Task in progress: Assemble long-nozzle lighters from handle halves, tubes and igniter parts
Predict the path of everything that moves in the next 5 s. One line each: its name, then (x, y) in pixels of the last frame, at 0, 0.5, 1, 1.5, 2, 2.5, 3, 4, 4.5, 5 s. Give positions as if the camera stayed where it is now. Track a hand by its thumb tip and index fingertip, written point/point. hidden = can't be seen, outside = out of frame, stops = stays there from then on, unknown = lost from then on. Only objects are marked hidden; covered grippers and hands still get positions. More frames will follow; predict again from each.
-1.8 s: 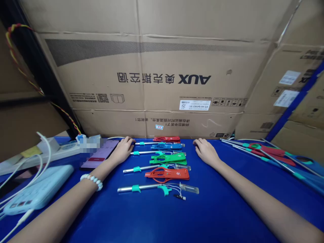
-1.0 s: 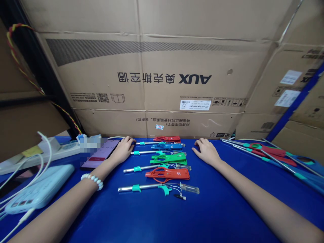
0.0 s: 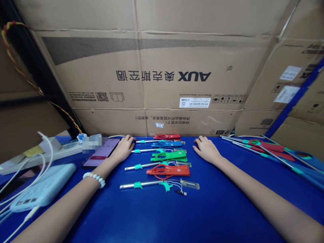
red handle half (outer cover): (170, 169) (170, 169) (170, 169) (171, 164) (172, 161) (170, 170) (174, 177) stops
red handle half (open inner shell): hidden hidden hidden (171, 174) (171, 178) (171, 188) (170, 191) (177, 190) stops
metal nozzle tube with wired igniter: (143, 184) (143, 184) (143, 184) (143, 184) (142, 186) (142, 192) (139, 195) (148, 198) stops
clear plastic gas tank: (191, 184) (191, 184) (191, 184) (191, 184) (191, 184) (198, 201) (197, 202) (193, 192) (186, 162) (186, 163)
teal plastic trigger: (166, 186) (166, 186) (166, 186) (165, 191) (164, 197) (163, 203) (163, 205) (163, 208) stops
left hand: (134, 143)/(136, 141) (133, 140)/(136, 137) (164, 160)/(171, 160) (182, 197)/(190, 186) (195, 225)/(192, 186) (192, 231)/(196, 198) (194, 231)/(197, 203) (175, 172)/(175, 175) (175, 170)/(175, 175) (174, 168)/(172, 169)
right hand: (194, 145)/(195, 143) (202, 143)/(203, 144) (178, 167)/(179, 161) (180, 167)/(178, 162) (181, 166)/(179, 160) (177, 177)/(174, 168) (178, 169)/(176, 165) (198, 196)/(202, 193) (188, 165)/(186, 160) (185, 164)/(182, 162)

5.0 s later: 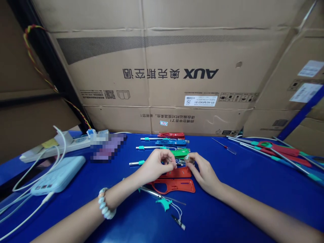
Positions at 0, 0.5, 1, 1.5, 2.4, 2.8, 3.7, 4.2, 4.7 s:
metal nozzle tube with wired igniter: (147, 190) (147, 190) (147, 190) (147, 190) (147, 190) (143, 189) (135, 186) stops
clear plastic gas tank: (189, 161) (184, 166) (182, 168) (182, 171) (184, 166) (187, 161) (190, 188) (188, 192) (187, 193)
left hand: (176, 166)/(174, 166) (181, 164)/(178, 165) (178, 166)/(169, 166) (168, 171)/(166, 174) (176, 161)/(176, 163) (176, 189)/(178, 194) (178, 185)/(180, 191) (181, 190)/(179, 197) (178, 191)/(177, 200)
right hand: (187, 162)/(185, 160) (186, 171)/(182, 170) (186, 170)/(181, 169) (185, 174)/(182, 177) (185, 168)/(184, 172) (188, 162)/(189, 168) (191, 189)/(189, 189) (190, 196)/(190, 198) (188, 196)/(191, 199)

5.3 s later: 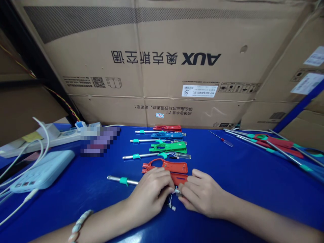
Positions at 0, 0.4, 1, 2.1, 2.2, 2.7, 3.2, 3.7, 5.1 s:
red handle half (open inner shell): (177, 179) (177, 179) (169, 180) (165, 183) (165, 183) (169, 184) (165, 187) (168, 188) (165, 184)
metal nozzle tube with wired igniter: (128, 182) (126, 181) (109, 180) (144, 183) (146, 179) (147, 173) (145, 185) (145, 179) (146, 181)
clear plastic gas tank: (179, 191) (178, 190) (179, 185) (180, 181) (180, 174) (180, 176) (182, 186) (182, 177) (182, 183)
left hand: (172, 185)/(172, 195) (170, 185)/(170, 192) (161, 175)/(166, 173) (142, 181)/(145, 185) (144, 178)/(147, 182) (145, 172)/(149, 175) (144, 184)/(146, 188) (145, 177)/(145, 181) (144, 181)/(152, 182)
right hand: (180, 196)/(183, 195) (181, 193)/(185, 194) (181, 188)/(184, 187) (181, 181)/(178, 184) (181, 175)/(177, 178) (181, 177)/(178, 180) (184, 186)/(180, 191) (184, 177)/(181, 181) (183, 185)/(181, 187)

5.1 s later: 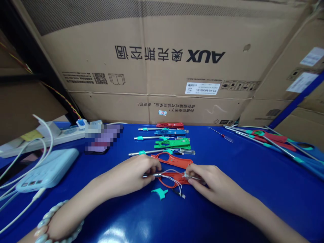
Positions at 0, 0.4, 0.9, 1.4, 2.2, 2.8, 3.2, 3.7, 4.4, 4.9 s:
metal nozzle tube with wired igniter: (155, 175) (156, 174) (154, 173) (154, 174) (155, 173) (155, 173) (156, 171) (156, 172) (126, 170) (132, 170)
clear plastic gas tank: (190, 176) (189, 172) (187, 175) (188, 173) (184, 176) (184, 173) (183, 173) (183, 174) hidden hidden
left hand: (153, 176)/(160, 177) (154, 174)/(157, 178) (156, 172)/(157, 175) (153, 173)/(156, 176) (151, 174)/(157, 177) (154, 173)/(158, 176) (151, 170)/(158, 173) (151, 171)/(155, 174) (169, 169)/(170, 170) (177, 170)/(175, 173)
right hand: (191, 178)/(189, 181) (190, 174)/(188, 177) (188, 177)/(185, 180) (190, 174)/(185, 175) (187, 176)/(182, 175) (192, 174)/(184, 171) (191, 174)/(185, 174) stops

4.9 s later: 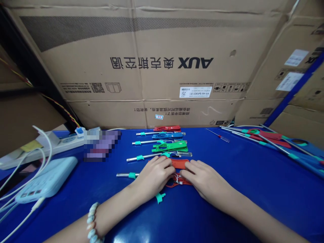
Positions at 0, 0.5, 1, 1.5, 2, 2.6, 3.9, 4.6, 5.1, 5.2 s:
metal nozzle tube with wired igniter: (130, 175) (130, 175) (128, 173) (125, 171) (125, 171) (131, 171) (118, 176) (115, 183) stops
left hand: (174, 173)/(173, 176) (172, 174)/(172, 178) (167, 172)/(167, 176) (161, 170)/(164, 177) (160, 173)/(165, 177) (161, 177)/(169, 177) (154, 175)/(156, 181) (155, 178)/(157, 183) stops
right hand: (190, 176)/(183, 177) (187, 175)/(179, 175) (183, 178)/(177, 179) (184, 179)/(176, 176) (182, 179)/(176, 177) (183, 179)/(177, 178) (190, 176)/(186, 177) (190, 174)/(188, 179) (183, 182)/(185, 186) (184, 179)/(185, 184)

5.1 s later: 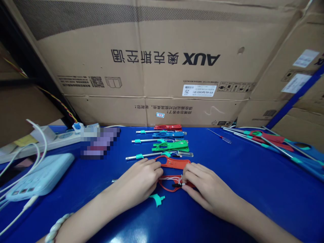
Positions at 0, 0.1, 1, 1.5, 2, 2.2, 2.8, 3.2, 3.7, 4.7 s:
metal nozzle tube with wired igniter: (114, 181) (114, 181) hidden hidden hidden hidden (117, 187) (119, 186) (118, 187) (121, 186)
teal plastic trigger: (158, 199) (158, 199) (158, 199) (159, 200) (169, 178) (169, 181) (173, 180) (173, 179) (173, 176) (175, 179)
left hand: (156, 178)/(158, 183) (156, 177)/(158, 183) (158, 178)/(159, 183) (156, 202)/(164, 193) (167, 176)/(169, 178) (168, 177)/(169, 180) (171, 177)/(173, 179) (171, 176)/(175, 177) (168, 172)/(177, 174) (168, 174)/(171, 180)
right hand: (184, 184)/(186, 188) (185, 180)/(186, 186) (183, 178)/(183, 183) (183, 181)/(183, 185) (183, 178)/(183, 184) (183, 178)/(183, 184) (184, 177)/(184, 183) (184, 177)/(185, 182) (184, 174)/(185, 180) (186, 178)/(186, 181)

